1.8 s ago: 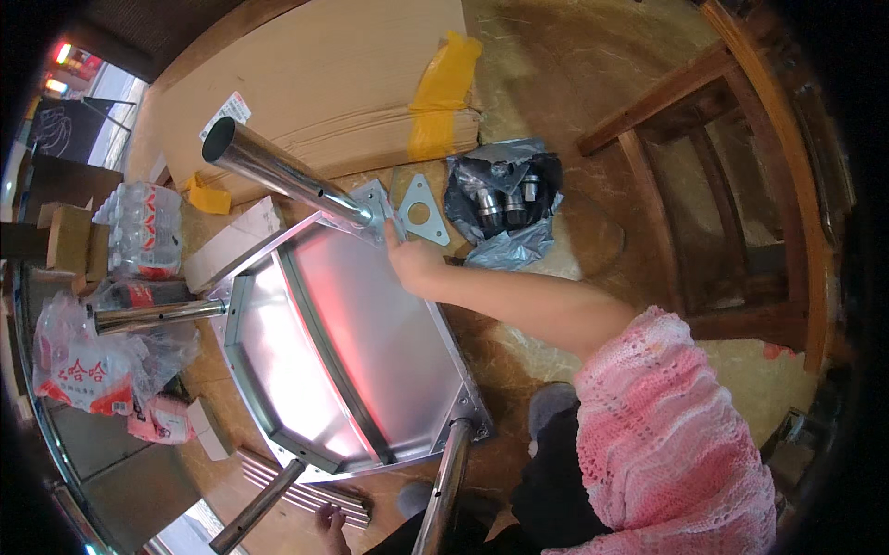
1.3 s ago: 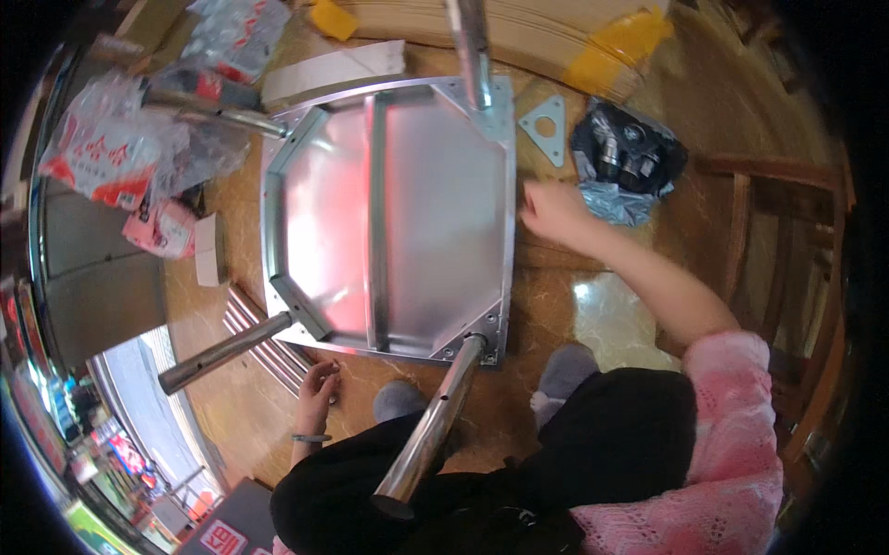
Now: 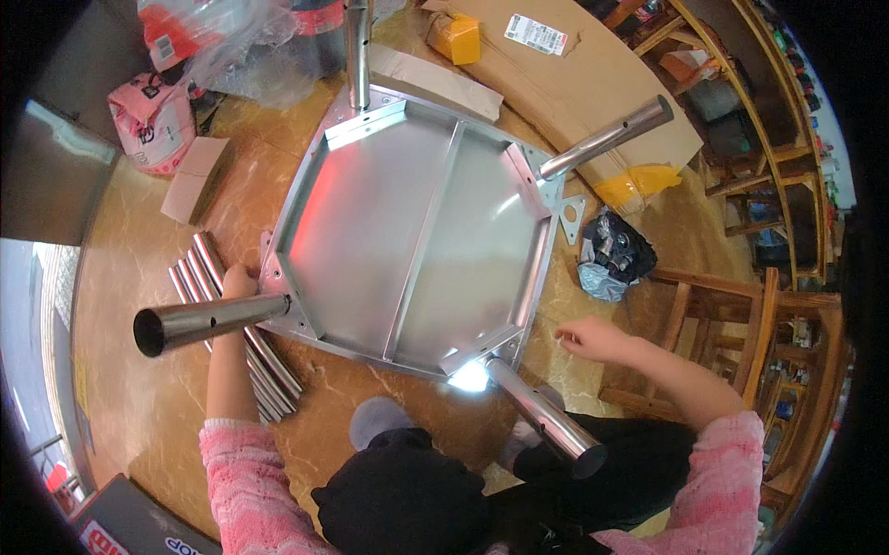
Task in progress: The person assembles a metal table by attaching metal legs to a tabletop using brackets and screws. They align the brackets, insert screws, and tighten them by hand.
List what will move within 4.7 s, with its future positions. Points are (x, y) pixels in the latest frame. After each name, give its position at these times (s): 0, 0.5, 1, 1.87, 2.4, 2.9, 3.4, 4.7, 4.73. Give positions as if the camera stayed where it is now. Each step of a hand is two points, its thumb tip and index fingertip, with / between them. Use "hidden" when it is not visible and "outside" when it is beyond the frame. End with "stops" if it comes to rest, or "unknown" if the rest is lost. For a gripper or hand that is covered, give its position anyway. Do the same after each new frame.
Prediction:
triangular metal bracket: (265, 255) (264, 256) (125, 233) (124, 403) (124, 367) (132, 379) (130, 376) (161, 350) (165, 348)
left hand: (252, 279)/(251, 280) (257, 282)/(258, 280) (117, 261)/(121, 253) (156, 398)/(160, 385) (152, 367)/(162, 327) (157, 369)/(171, 344) (156, 367)/(174, 346) (152, 391)/(150, 362) (151, 396)/(146, 364)
right hand: (563, 344)/(560, 336) (526, 293)/(528, 286) (533, 268)/(539, 271) (181, 345)/(191, 334) (168, 320)/(175, 316) (175, 326)/(184, 335) (177, 323)/(179, 335) (268, 248)/(258, 252) (283, 242)/(270, 245)

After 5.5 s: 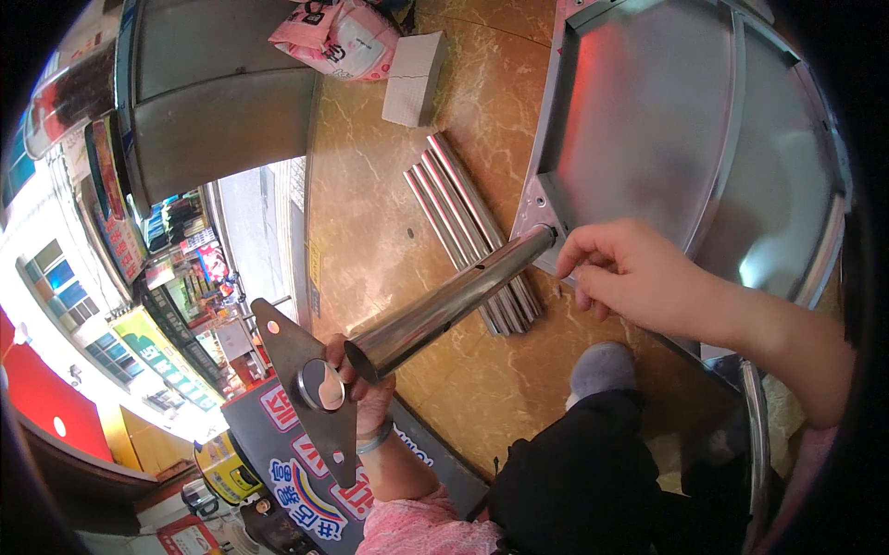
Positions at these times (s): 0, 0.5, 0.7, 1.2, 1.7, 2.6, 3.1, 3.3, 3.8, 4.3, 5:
triangular metal bracket: (310, 388) (280, 440) (301, 438) (352, 362) (349, 363) (526, 242) (538, 228) (549, 222) (545, 222) (540, 216) (550, 236)
left hand: (311, 371)/(318, 366) (302, 406)/(296, 404) (359, 392)/(347, 398) (364, 337)/(380, 314) (355, 328)/(369, 322) (510, 250)/(513, 240) (518, 228)/(518, 217) (533, 227)/(521, 220) (524, 224)/(520, 217) (561, 244)/(532, 211) (543, 302)/(536, 278)
right hand: (580, 278)/(568, 281) (311, 307)/(365, 370) (360, 380)/(386, 386) (386, 327)/(405, 322) (380, 314)/(396, 314) (558, 222)/(568, 227) (555, 230)/(572, 242) (569, 222)/(585, 235) (566, 239)/(582, 241) (786, 239)/(781, 226) unknown

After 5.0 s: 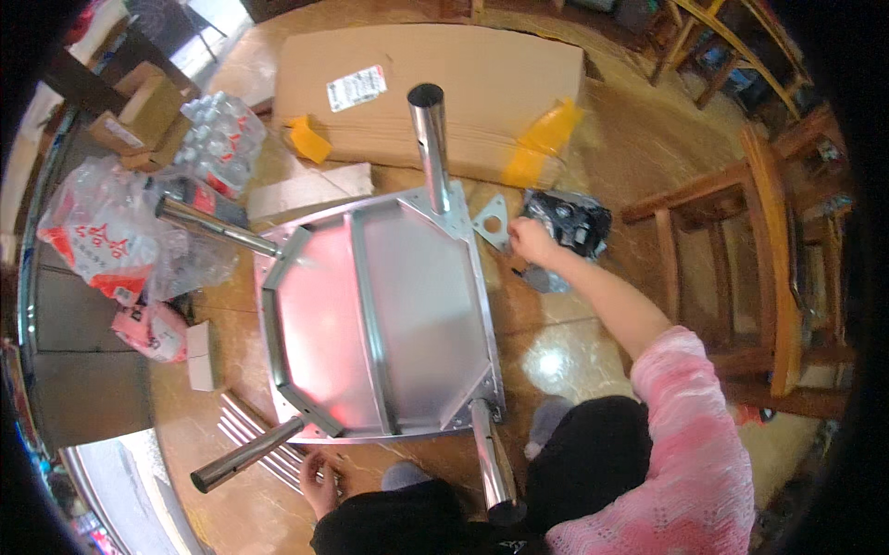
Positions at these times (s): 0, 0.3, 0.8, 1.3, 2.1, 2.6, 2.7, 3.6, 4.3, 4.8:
triangular metal bracket: (492, 222) (490, 208) (507, 234) (482, 485) (512, 491) (507, 489) (500, 478) (480, 408) (473, 400) (473, 400)
triangular metal bracket: hidden hidden hidden hidden (559, 233) (559, 233) (559, 233) (559, 233) (550, 215) (531, 223)
left hand: (326, 465)/(313, 453) (312, 444)/(314, 435) (422, 285)/(425, 266) (437, 440)/(460, 418) (510, 484)/(515, 451) (508, 466)/(511, 466) (508, 450)/(504, 451) (486, 398)/(472, 386) (472, 403)/(481, 377) (451, 353)/(453, 331)
right hand: (517, 240)/(515, 237) (487, 233)/(491, 227) (535, 224)/(530, 229) (569, 409)/(550, 406) (553, 486)/(540, 494) (543, 482)/(528, 465) (534, 471)/(527, 459) (520, 414)/(500, 420) (572, 230)/(571, 223) (571, 212)/(572, 210)

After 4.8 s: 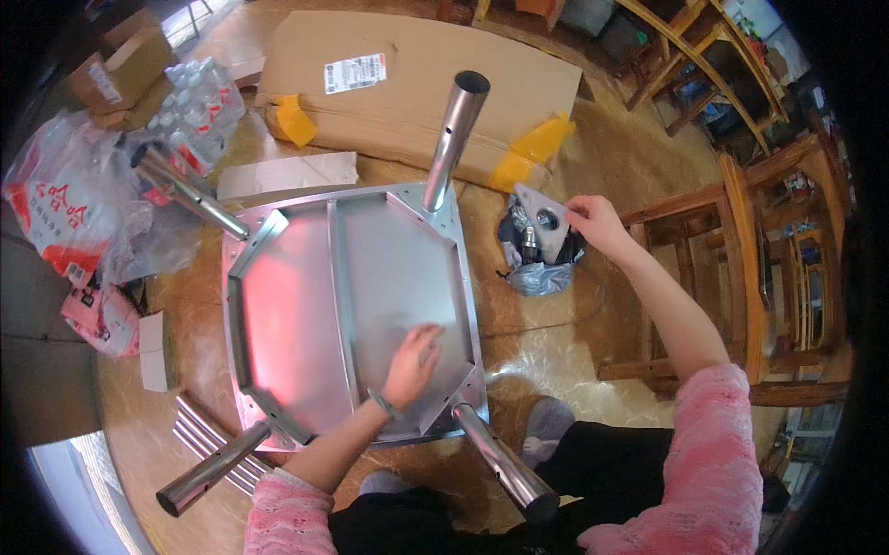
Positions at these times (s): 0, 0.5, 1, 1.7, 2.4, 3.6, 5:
triangular metal bracket: (545, 221) (143, 107) (149, 135) (154, 152) stops
left hand: (440, 352)/(442, 329) (131, 101)/(136, 100) (139, 153)/(147, 145) (146, 158)/(158, 156) (146, 159)/(156, 157) (145, 154)/(154, 153) (141, 158)/(145, 162)
right hand: (563, 217)/(563, 215) (192, 84)/(187, 93) (177, 128)/(179, 130) (171, 149)/(168, 148) (171, 139)/(167, 145) (169, 141)/(163, 151) (163, 143)/(157, 151)

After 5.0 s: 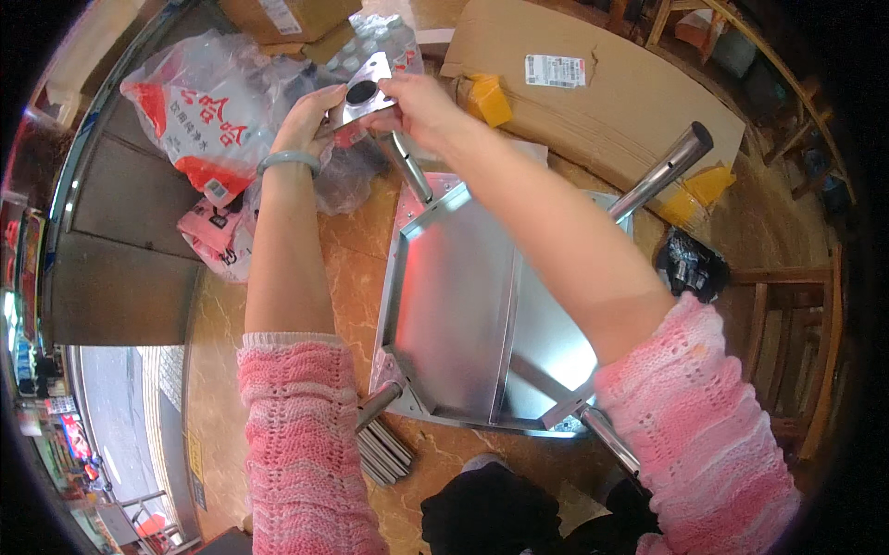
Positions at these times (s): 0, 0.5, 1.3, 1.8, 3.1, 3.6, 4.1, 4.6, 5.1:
triangular metal bracket: (361, 94) (357, 95) (365, 104) (376, 113) (375, 115) (374, 110) (369, 119) (364, 124) (364, 130)
left hand: (339, 90)/(343, 96) (336, 85)/(346, 91) (346, 96)/(355, 103) (354, 106)/(357, 113) (358, 101)/(364, 109) (368, 96)/(373, 107) (366, 98)/(372, 113) (362, 101)/(368, 121) (360, 105)/(367, 125)
right hand: (378, 82)/(366, 88) (380, 83)/(367, 94) (382, 89)/(372, 103) (391, 104)/(377, 119) (394, 108)/(386, 115) (395, 96)/(383, 106) (392, 103)/(382, 110) (386, 113)/(383, 114) (386, 124)/(378, 121)

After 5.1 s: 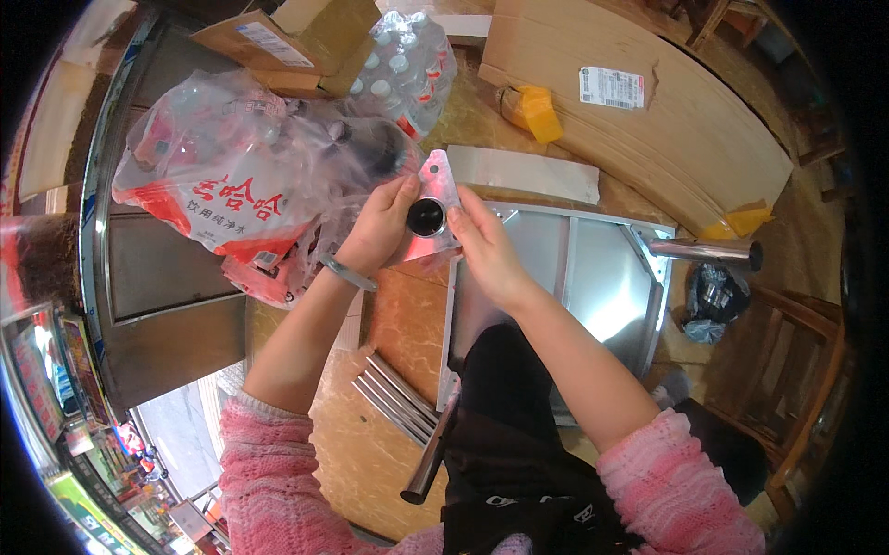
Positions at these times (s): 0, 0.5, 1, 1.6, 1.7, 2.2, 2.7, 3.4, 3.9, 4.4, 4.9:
triangular metal bracket: (428, 215) (451, 212) (467, 223) (468, 188) (467, 189) (453, 207) (447, 209) (455, 216) (471, 224) (477, 230) (484, 225)
left hand: (417, 184)/(427, 201) (442, 182)/(450, 192) (426, 198)/(428, 174) (436, 201)/(433, 195) (441, 199)/(437, 197) (424, 229)/(424, 231) (424, 175)/(439, 189) (440, 185)/(447, 191) (453, 215)/(450, 211) (452, 228)/(443, 216) (478, 243)/(460, 232)
right hand: (454, 216)/(440, 199) (477, 220)/(469, 207) (466, 261)/(462, 273) (497, 183)/(510, 181) (495, 178)/(509, 177) (469, 195)/(485, 202) (455, 174)/(471, 190) (453, 177)/(478, 196) (489, 215)/(493, 195) (500, 231)/(499, 200) (751, 373)/(748, 382)

